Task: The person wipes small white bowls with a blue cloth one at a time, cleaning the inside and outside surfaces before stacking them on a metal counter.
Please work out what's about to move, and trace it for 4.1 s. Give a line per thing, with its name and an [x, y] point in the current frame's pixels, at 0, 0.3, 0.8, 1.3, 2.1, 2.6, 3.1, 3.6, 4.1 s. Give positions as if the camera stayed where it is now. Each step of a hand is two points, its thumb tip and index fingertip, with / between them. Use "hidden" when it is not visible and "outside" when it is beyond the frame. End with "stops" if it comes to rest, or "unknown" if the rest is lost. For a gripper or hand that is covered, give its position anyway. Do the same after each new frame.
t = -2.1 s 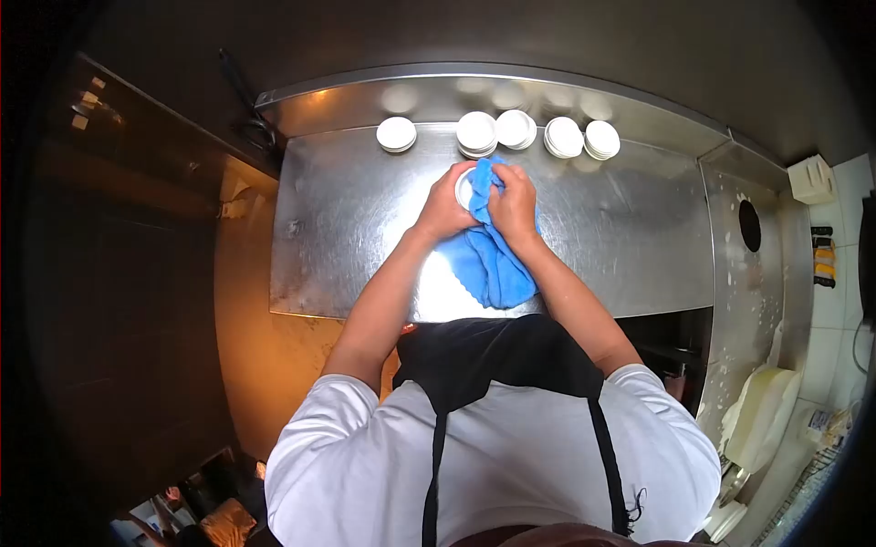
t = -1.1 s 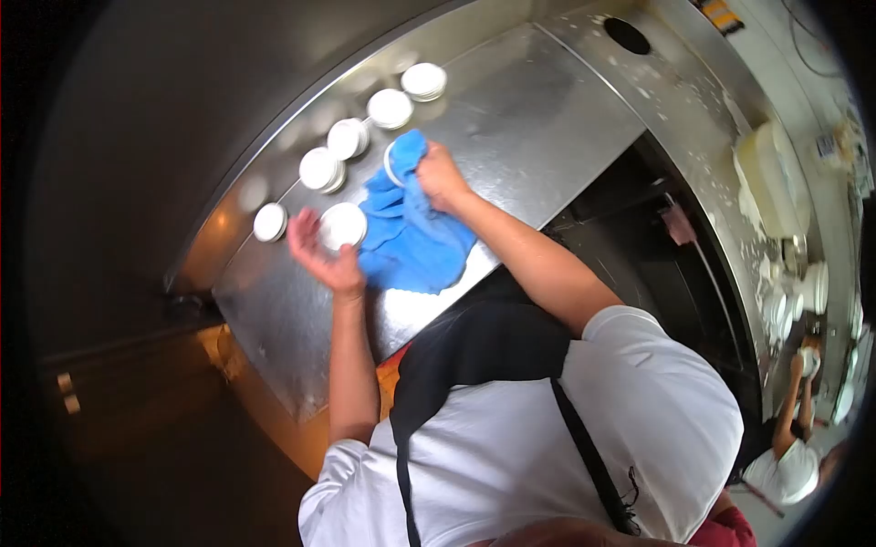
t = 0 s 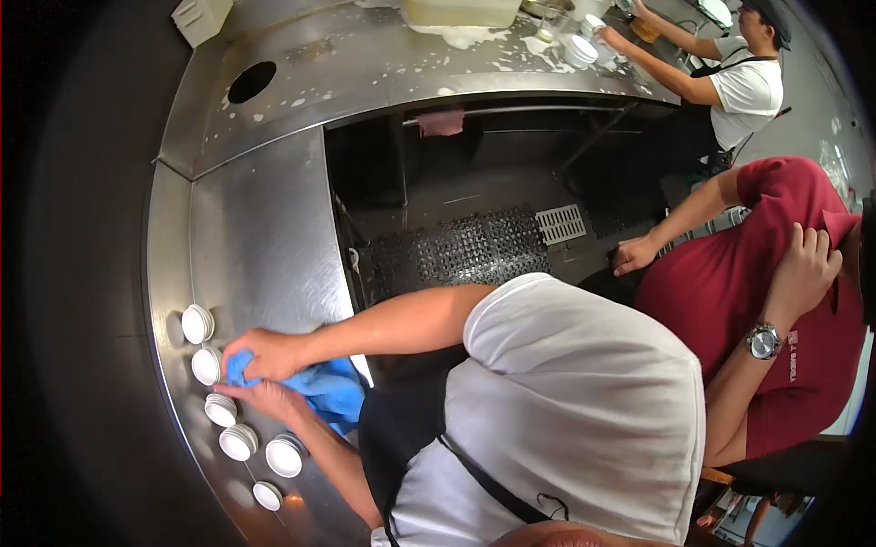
blue cloth: [322, 387] [304, 364] [295, 436] [291, 434] [284, 407] [259, 467] [265, 447] [303, 425] [300, 434]
small white bowl: [238, 369] [213, 342] [234, 511] [276, 537] [253, 520] stops
small white bowl: [283, 457] [283, 457] [283, 457] [280, 463] [274, 474] [266, 474] [255, 474] [249, 482] [243, 493]
left hand: [247, 362]/[222, 377] [245, 353]/[230, 346] [276, 489]/[270, 488] [323, 505]/[321, 503] [268, 474]/[265, 473] [264, 460]/[255, 455] [247, 451]/[256, 439] [249, 490]/[228, 462] [250, 481]/[240, 454]
right hand: [248, 377]/[232, 372] [239, 305]/[245, 311] [233, 458]/[231, 450] [257, 496]/[256, 475] [232, 375]/[236, 391] [261, 480]/[238, 483] [240, 453]/[238, 459] [258, 450]/[242, 435] [271, 462]/[207, 441]

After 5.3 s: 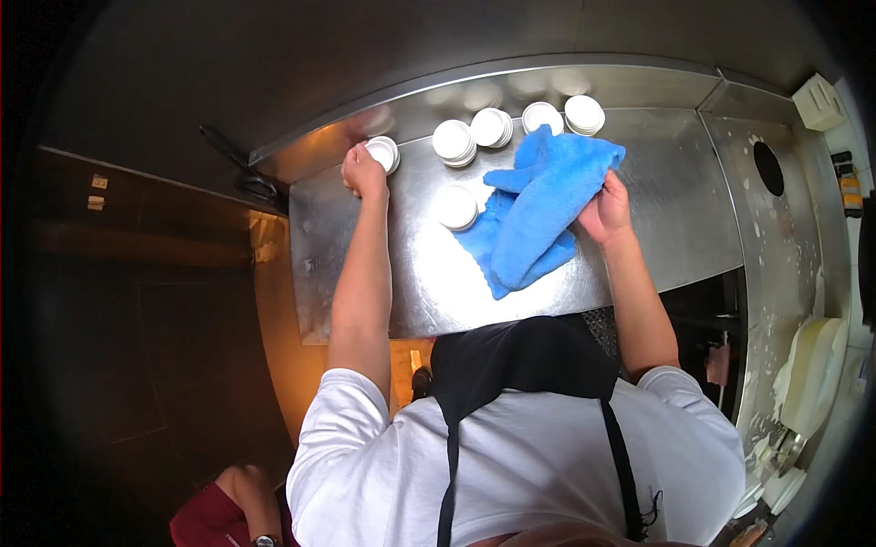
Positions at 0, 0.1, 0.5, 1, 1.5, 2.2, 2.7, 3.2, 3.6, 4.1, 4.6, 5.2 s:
blue cloth: [541, 212] [532, 220] [533, 222] [494, 205] [476, 187] [512, 257] [508, 263] [506, 266] [524, 221] [549, 216] [519, 214] [530, 231]
small white bowl: [456, 206] [456, 206] [458, 203] [443, 193] [453, 195] [467, 199] [473, 180] [461, 183] [369, 158] [378, 155] stops
small white bowl: hidden hidden hidden hidden hidden hidden hidden hidden [456, 210] [456, 210] [457, 201] [457, 188]
left hand: [358, 144]/[365, 145] [357, 142]/[357, 143] [483, 220]/[451, 177] [453, 196]/[443, 168] [457, 188]/[463, 151] [474, 194]/[469, 159] [446, 172]/[468, 150] [433, 170]/[471, 171] [347, 156]/[358, 153] [468, 210]/[446, 165] [441, 187]/[451, 159] [427, 192]/[452, 149]
right hand: [601, 158]/[573, 152] [587, 163]/[563, 159] [575, 166]/[558, 160] [476, 223]/[468, 198] [476, 185]/[465, 150] [485, 188]/[475, 167] [479, 211]/[478, 174] [478, 223]/[468, 208] [565, 148]/[556, 142] [636, 143]/[612, 124] [454, 222]/[446, 187] [466, 176]/[458, 150]

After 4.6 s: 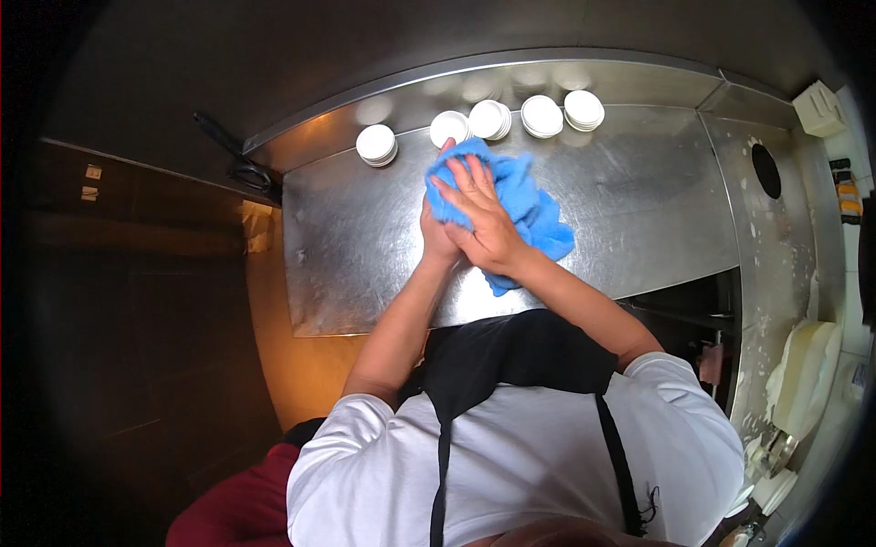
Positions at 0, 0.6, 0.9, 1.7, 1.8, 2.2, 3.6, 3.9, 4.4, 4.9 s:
blue cloth: [517, 205] [528, 223] [502, 199] [524, 215] [503, 261] [501, 255] [523, 212] [517, 210] [490, 174] [503, 189]
small white bowl: [454, 191] [455, 177] [430, 160] [442, 182] [450, 180] [451, 174] [372, 137] stops
small white bowl: hidden hidden hidden hidden hidden hidden [440, 175] [423, 177] [431, 204] hidden
left hand: [438, 177]/[449, 149] [425, 181]/[451, 138] [401, 163]/[439, 135] [424, 163]/[452, 149] [429, 163]/[458, 151] [434, 168]/[462, 167] [456, 189]/[431, 161] [416, 173]/[412, 168] [421, 155]/[452, 154] [426, 151]/[458, 152]
right hand: [451, 212]/[444, 177] [464, 166]/[456, 140] [454, 195]/[437, 163] [457, 228]/[448, 194] [461, 214]/[454, 178] [470, 216]/[446, 191] [555, 132]/[550, 126] [546, 144]/[536, 133] [460, 225]/[438, 202] [453, 212]/[437, 187]

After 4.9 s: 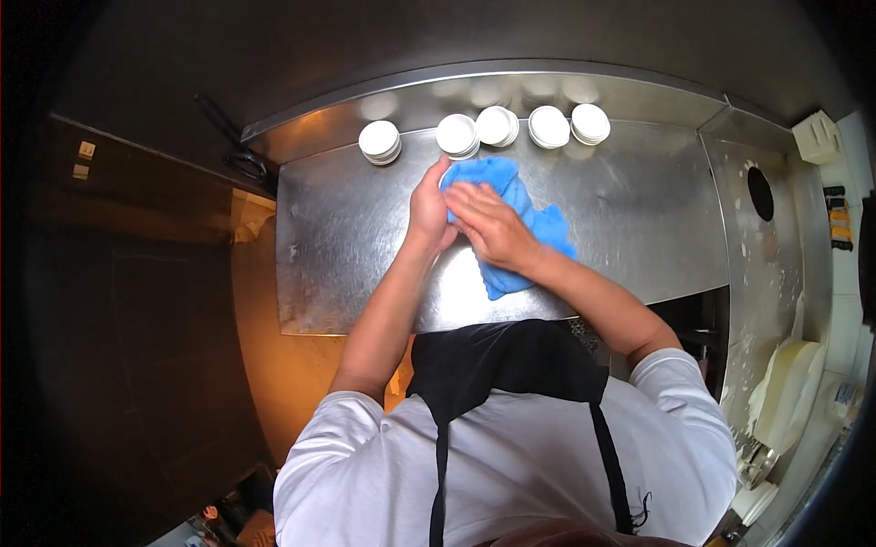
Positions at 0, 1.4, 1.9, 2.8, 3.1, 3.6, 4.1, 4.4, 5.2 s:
blue cloth: [513, 202] [516, 257] [525, 222] [528, 225] [503, 219] [521, 213] [496, 248] [495, 242] [533, 195]
small white bowl: hidden [503, 170] [375, 136] stops
small white bowl: [457, 200] [457, 200] [457, 200] [457, 198] [463, 181] hidden hidden hidden [456, 195]
left hand: [437, 157]/[469, 161] [496, 198]/[498, 191] [380, 151]/[381, 136] [474, 208]/[454, 166] [443, 169]/[457, 154] [442, 172]/[466, 154] [445, 180]/[474, 168] [452, 183]/[480, 175] [427, 179]/[455, 153]
right hand: [461, 222]/[447, 195] [517, 148]/[497, 134] [575, 147]/[549, 144] [588, 157]/[563, 152] [515, 183]/[501, 164] [478, 202]/[459, 166] [477, 202]/[472, 166] [485, 203]/[471, 175] [568, 168]/[537, 152]

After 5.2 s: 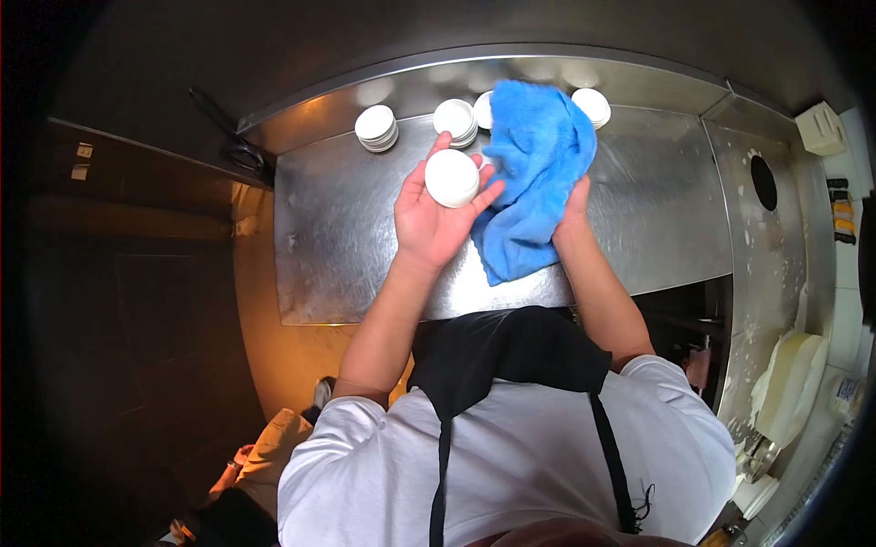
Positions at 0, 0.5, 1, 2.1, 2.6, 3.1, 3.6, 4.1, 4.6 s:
blue cloth: [531, 178] [504, 226] [496, 224] [532, 205] [483, 223] [477, 222] [485, 222] [495, 222] [480, 224]
small white bowl: [452, 178] [480, 175] [473, 163] [372, 120] stops
small white bowl: hidden hidden hidden [450, 187] hidden hidden hidden [460, 171] hidden
left hand: [421, 161]/[450, 135] [435, 163]/[481, 148] [462, 164]/[469, 146] [437, 177]/[430, 171] [446, 164]/[459, 162] [441, 166]/[466, 161] [447, 164]/[472, 166] [467, 170]/[465, 173] [480, 193]/[494, 193]
right hand: [567, 151]/[535, 135] [493, 172]/[495, 150] [500, 162]/[492, 150] [584, 153]/[561, 144] [474, 183]/[474, 176] [471, 183]/[469, 151] [475, 169]/[475, 145] [495, 160]/[490, 149] [473, 177]/[466, 159]

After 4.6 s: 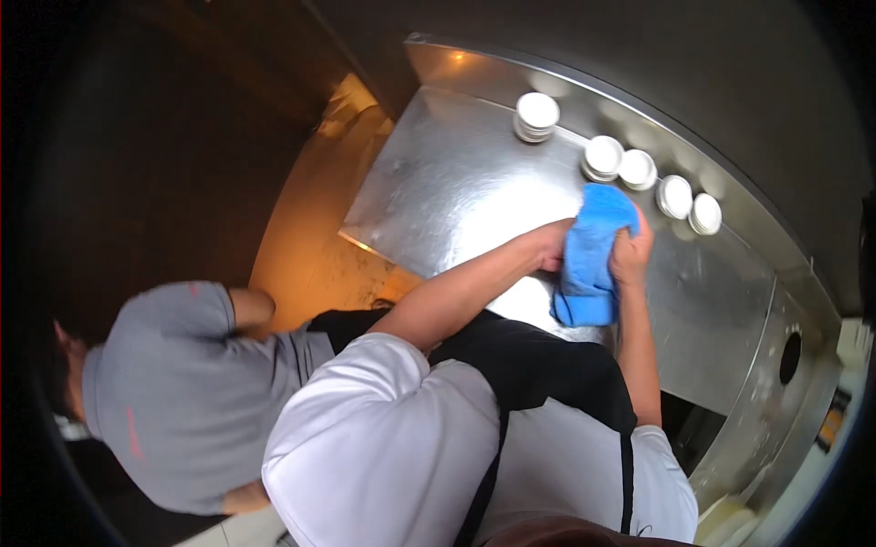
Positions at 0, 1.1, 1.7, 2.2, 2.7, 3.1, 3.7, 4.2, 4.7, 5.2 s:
blue cloth: [591, 256] [612, 259] [626, 264] [626, 273] [602, 290] [602, 291] [631, 279] [617, 259] [620, 261] [609, 274]
small white bowl: hidden [579, 239] [506, 96] [572, 185] [570, 214] [576, 206] [573, 191] [615, 205] [613, 200] hidden
left hand: [599, 230]/[606, 236] [601, 224]/[606, 229] [538, 82]/[509, 77] [570, 126]/[601, 168] [584, 163]/[596, 195] [585, 160]/[604, 191] [577, 157]/[600, 179] [612, 202]/[622, 206] [618, 201]/[628, 207] [609, 227]/[614, 227]
right hand: [610, 214]/[609, 197] [658, 209]/[643, 208] [697, 237]/[681, 219] [583, 226]/[582, 207] [592, 228]/[590, 222] [597, 219]/[598, 207] [567, 242]/[580, 215] [662, 206]/[648, 198] [647, 201]/[643, 186] [633, 202]/[641, 189]

